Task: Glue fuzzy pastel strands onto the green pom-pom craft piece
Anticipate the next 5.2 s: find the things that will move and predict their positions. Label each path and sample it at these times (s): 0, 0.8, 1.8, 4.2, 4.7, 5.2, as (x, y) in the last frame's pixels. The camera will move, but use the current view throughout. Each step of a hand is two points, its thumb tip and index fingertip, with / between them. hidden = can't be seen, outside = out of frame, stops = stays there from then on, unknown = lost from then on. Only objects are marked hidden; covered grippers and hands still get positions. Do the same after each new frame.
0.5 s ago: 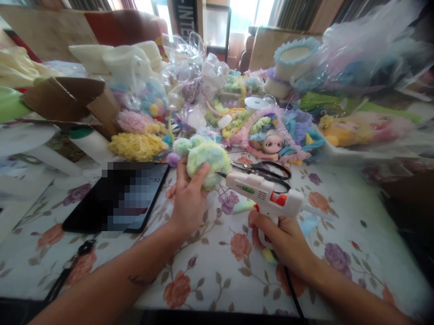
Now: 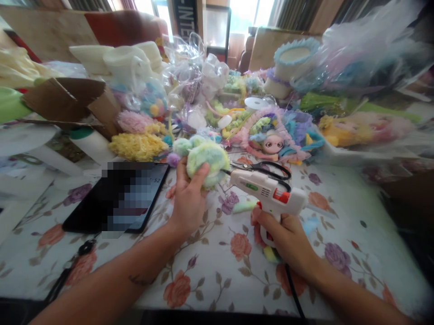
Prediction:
green pom-pom craft piece: (205, 161) (204, 160) (205, 160) (188, 154) (200, 159) (205, 163)
white hot glue gun: (270, 193) (268, 196) (269, 195) (326, 188) (395, 188) (380, 188)
left hand: (209, 162)/(205, 159) (208, 163)/(204, 158) (211, 161)/(204, 157) (203, 177)/(190, 154) (202, 160)/(195, 148) (205, 161)/(200, 150)
right hand: (252, 210)/(257, 233) (251, 213)/(258, 238) (251, 211)/(259, 235) (288, 202)/(278, 203) (361, 195)/(360, 204) (365, 210)/(384, 226)

